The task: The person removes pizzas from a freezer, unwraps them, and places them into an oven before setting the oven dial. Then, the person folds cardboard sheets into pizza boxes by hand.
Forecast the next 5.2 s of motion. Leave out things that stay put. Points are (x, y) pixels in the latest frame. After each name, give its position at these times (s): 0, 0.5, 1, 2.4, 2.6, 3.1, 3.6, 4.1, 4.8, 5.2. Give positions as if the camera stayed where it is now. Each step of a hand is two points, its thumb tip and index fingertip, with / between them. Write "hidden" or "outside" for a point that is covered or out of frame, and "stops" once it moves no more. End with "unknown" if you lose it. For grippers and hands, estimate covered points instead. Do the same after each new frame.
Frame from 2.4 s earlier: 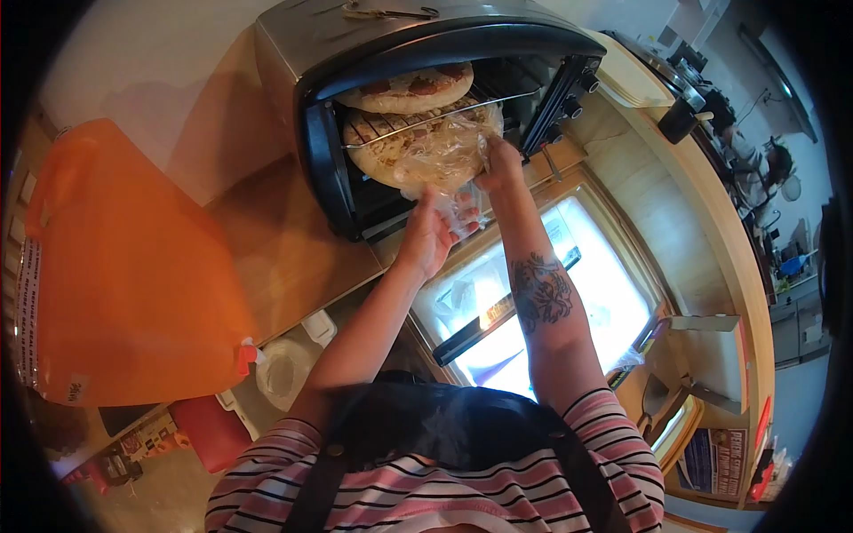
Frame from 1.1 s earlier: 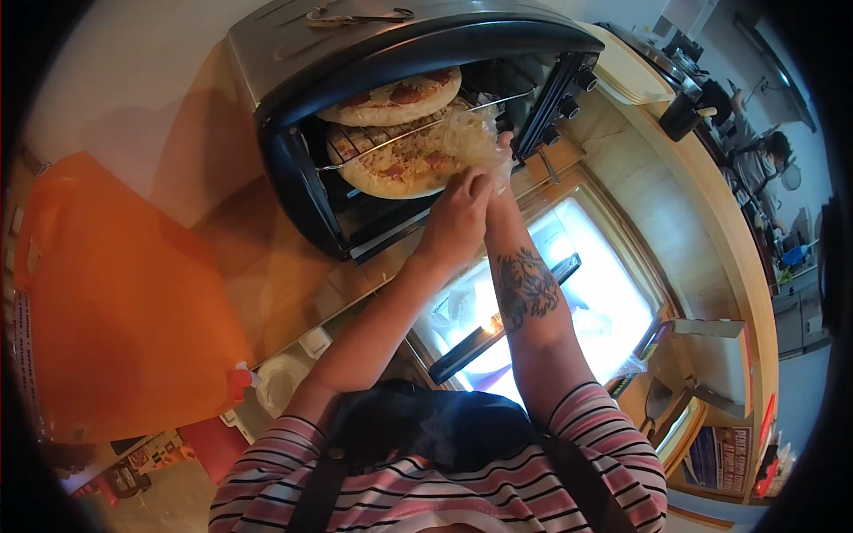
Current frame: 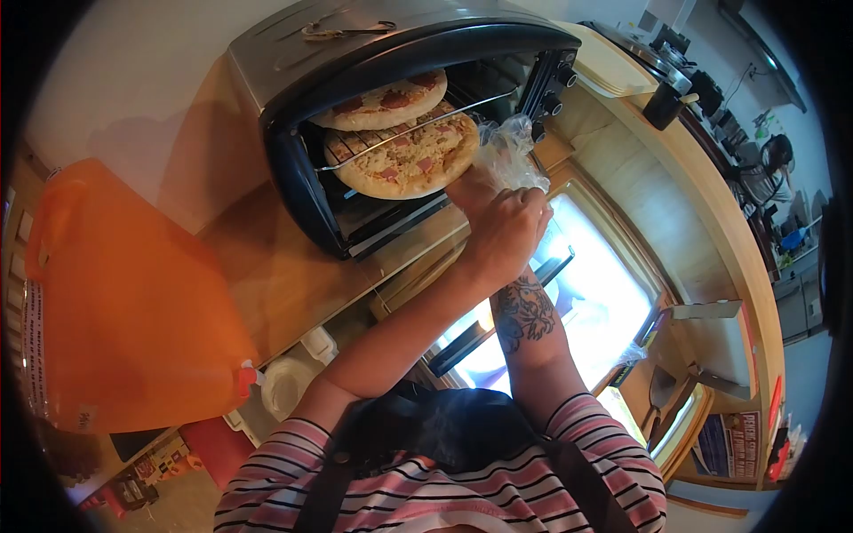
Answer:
clear plastic wrap with cheese bits: (509, 157) (495, 131) (511, 180) (423, 243) (429, 256) (431, 238) (437, 220) (438, 225) (413, 211) (416, 213)
metal spatula with black handle: (660, 397) (660, 397) (660, 397) (676, 425) (661, 421) (672, 371) (500, 221) (495, 204) (492, 191) (484, 168)
left hand: (549, 212)/(538, 209) (524, 186)/(510, 180) (501, 233)/(495, 213) (427, 245)/(423, 223) (449, 259)/(431, 220) (435, 241)/(421, 194) (436, 224)/(424, 179) (440, 226)/(426, 178) (414, 215)/(405, 191) (417, 211)/(405, 182)
right hand: (499, 137)/(457, 133) (503, 149)/(469, 149) (478, 162)/(478, 146) (655, 405)/(663, 398) (651, 423)/(658, 419) (655, 408)/(657, 396) (524, 254)/(524, 240) (519, 228)/(519, 220) (525, 206)/(518, 203) (500, 199)/(497, 194)

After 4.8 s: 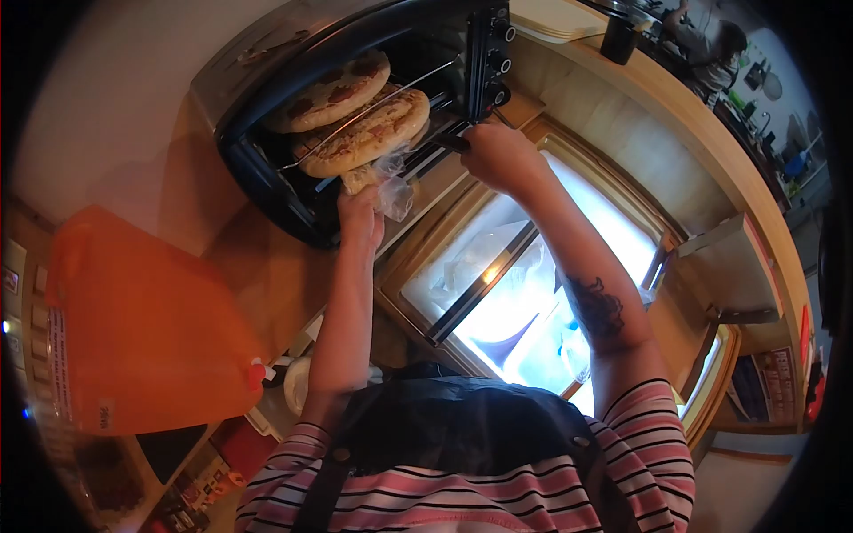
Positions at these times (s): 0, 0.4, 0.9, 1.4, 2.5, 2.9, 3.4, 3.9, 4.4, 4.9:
ham and cheese pizza: (363, 132) (363, 133) (359, 117) (354, 117) (352, 116) (362, 121) stops
clear plastic wrap with cheese bits: (378, 184) (381, 184) (392, 224) (416, 194) (378, 121) (378, 121) (466, 220) (484, 338) (466, 357) (461, 363)
metal spatula with black handle: (437, 141) (431, 123) (425, 106) (407, 108) (406, 108) (465, 125) (664, 330) (675, 348) stops
left hand: (379, 186)/(368, 166) (380, 181)/(365, 157) (393, 222)/(384, 198) (413, 194)/(410, 180) (366, 122)/(369, 112) (370, 120)/(365, 116) (459, 212)/(469, 194) (494, 327)/(501, 315) (475, 345)/(473, 329) (471, 348)/(468, 323)
right hand: (479, 151)/(475, 151) (454, 151)/(452, 147) (442, 123)/(439, 118) (430, 112)/(426, 110) (429, 114)/(425, 106) (513, 136)/(502, 128) (652, 375)/(662, 362) (662, 383)/(671, 375) (601, 331)/(601, 315) (517, 258)/(491, 257)

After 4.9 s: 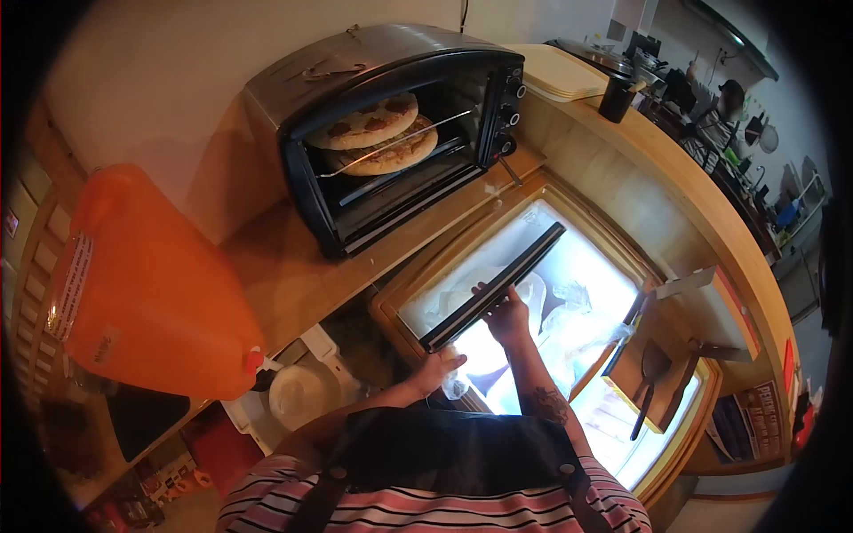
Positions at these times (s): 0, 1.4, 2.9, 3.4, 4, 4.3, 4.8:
clear plastic wrap with cheese bits: (453, 374) (389, 147) (406, 264) (424, 276) (424, 282) stops
glass oven door with handle: (460, 251) (394, 171) (412, 158) stops
knotted brown cord with hook: (333, 71) (379, 64) (421, 72) stops
left hand: (464, 359)/(462, 338) (384, 122)/(394, 130) (414, 252)/(414, 251) (432, 266)/(431, 265) (434, 274)/(434, 271) stops
right hand: (511, 283)/(489, 282) (424, 94)/(427, 87) (497, 142)/(511, 137) (498, 141)/(504, 147) stops

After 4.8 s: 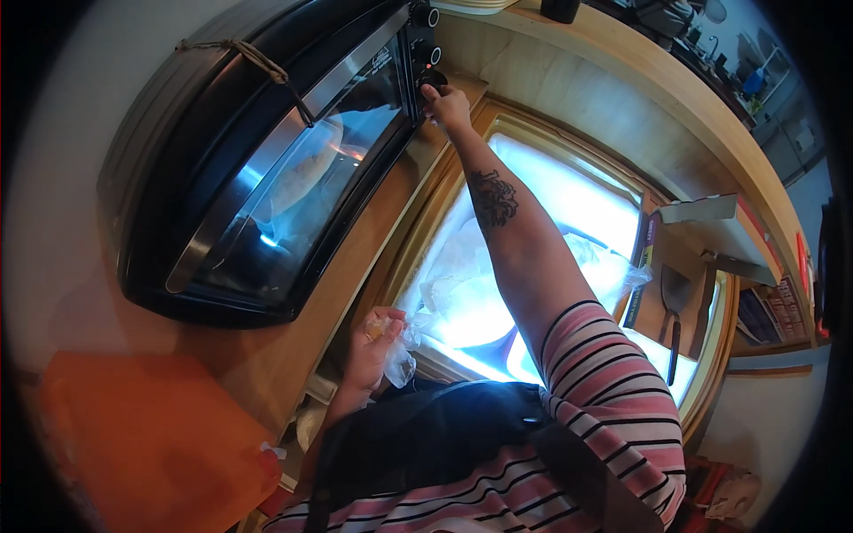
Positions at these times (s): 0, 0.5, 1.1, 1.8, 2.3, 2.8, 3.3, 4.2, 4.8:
clear plastic wrap with cheese bits: (393, 345) (386, 350) (571, 271) (604, 310) (575, 286) (529, 187) stops
clear plastic wrap: (606, 270) (606, 270) (595, 307) (628, 322) hidden hidden hidden hidden hidden
left hand: (400, 323)/(400, 315) (400, 338)/(392, 327) (575, 306)/(582, 250) (618, 323)/(622, 303) (595, 288)/(595, 283) (558, 203)/(533, 164) (568, 162)/(538, 125) (602, 331)/(597, 327) (471, 121)/(462, 116)
right hand: (423, 88)/(430, 95) (421, 97)/(440, 94) (584, 288)/(607, 268) (609, 335)/(613, 316) (601, 346)/(615, 328) (628, 385)/(638, 374) (668, 360)/(688, 350) (667, 356)/(685, 341) (663, 360)/(674, 351)

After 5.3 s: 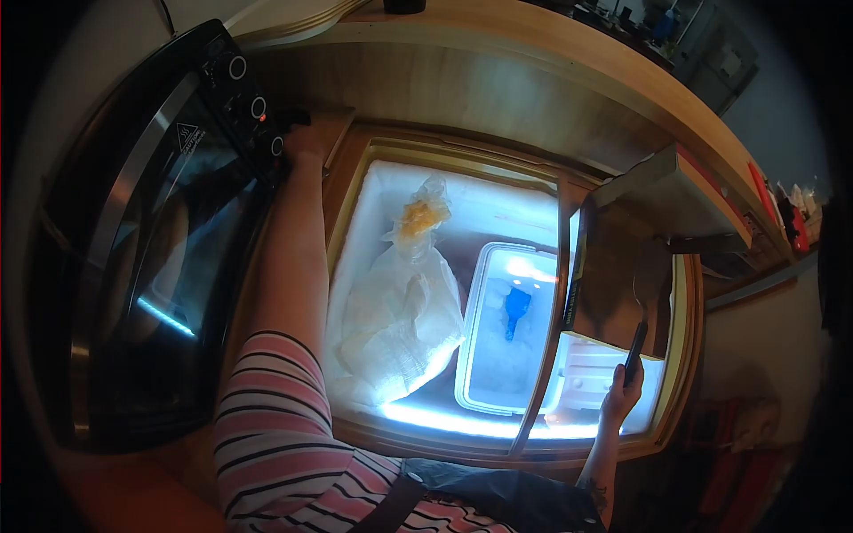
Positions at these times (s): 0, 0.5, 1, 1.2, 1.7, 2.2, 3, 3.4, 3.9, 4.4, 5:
metal spatula with black handle: (645, 306) (631, 308) (609, 312) (597, 312) (578, 312) (535, 293) (418, 278) (397, 269) (368, 254) (361, 239) (360, 242)
small black plate: (295, 123) (307, 127) (312, 130) (317, 131) (412, 134) (471, 267) (366, 256) (348, 242) (357, 235) stops
metal fork: hidden hidden hidden hidden hidden (483, 281) (377, 303) (357, 294) (335, 284) (353, 257) (364, 288)
left hand: (310, 138)/(304, 138) (320, 145)/(315, 140) (321, 139)/(319, 143) (327, 140)/(324, 143) (394, 163)/(396, 157) (489, 299)/(486, 289) (384, 292)/(378, 286) (349, 280)/(349, 272) (339, 252)/(327, 233) (349, 238)/(334, 232) (354, 245)/(337, 236)
right hand: (622, 366)/(634, 355) (611, 371)/(623, 360) (595, 379)/(605, 369) (588, 383)/(597, 371) (578, 389)/(589, 375) (549, 372)/(565, 349) (452, 351)/(458, 319) (429, 337)/(432, 306) (396, 315)/(395, 286) (383, 312)/(383, 276) (383, 318)/(391, 277)

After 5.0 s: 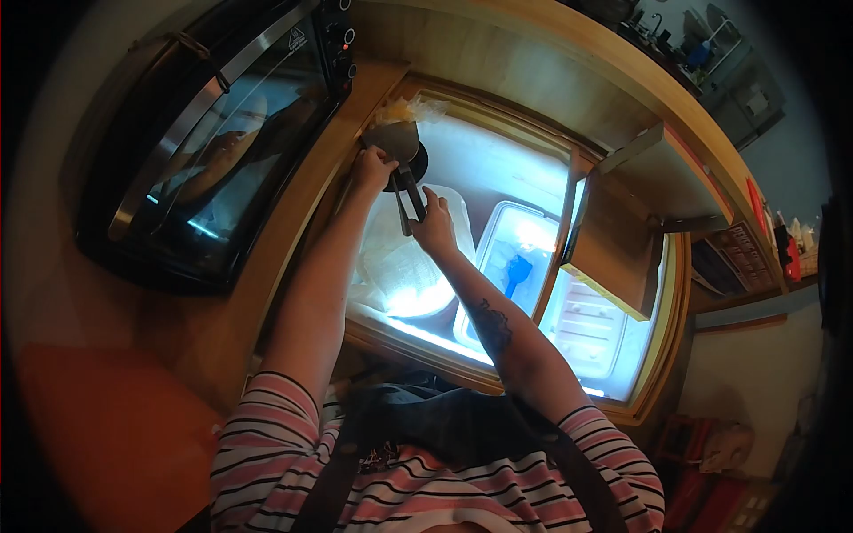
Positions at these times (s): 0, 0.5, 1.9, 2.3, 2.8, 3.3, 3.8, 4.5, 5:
metal fork: (399, 200) (393, 214) hidden hidden hidden (358, 252) (393, 130) (398, 134) (399, 134)
open cardboard pizza box: (630, 221) (630, 221) (646, 218) (663, 240) (652, 233) stops
left hand: (396, 164)/(383, 155) (401, 201)/(387, 174) (410, 157)/(407, 144) (394, 179)/(395, 162) (375, 189)/(378, 179) (328, 215)/(327, 208) (416, 186)/(410, 182) (430, 171)/(425, 164) (428, 179)/(413, 171)
right hand: (413, 221)/(427, 188) (408, 222)/(424, 193) (609, 303)/(615, 298) (629, 307)/(639, 298) (353, 338)/(340, 316) (374, 269)/(361, 256) (397, 139)/(397, 133) (396, 135)/(401, 128) (400, 134)/(406, 126)

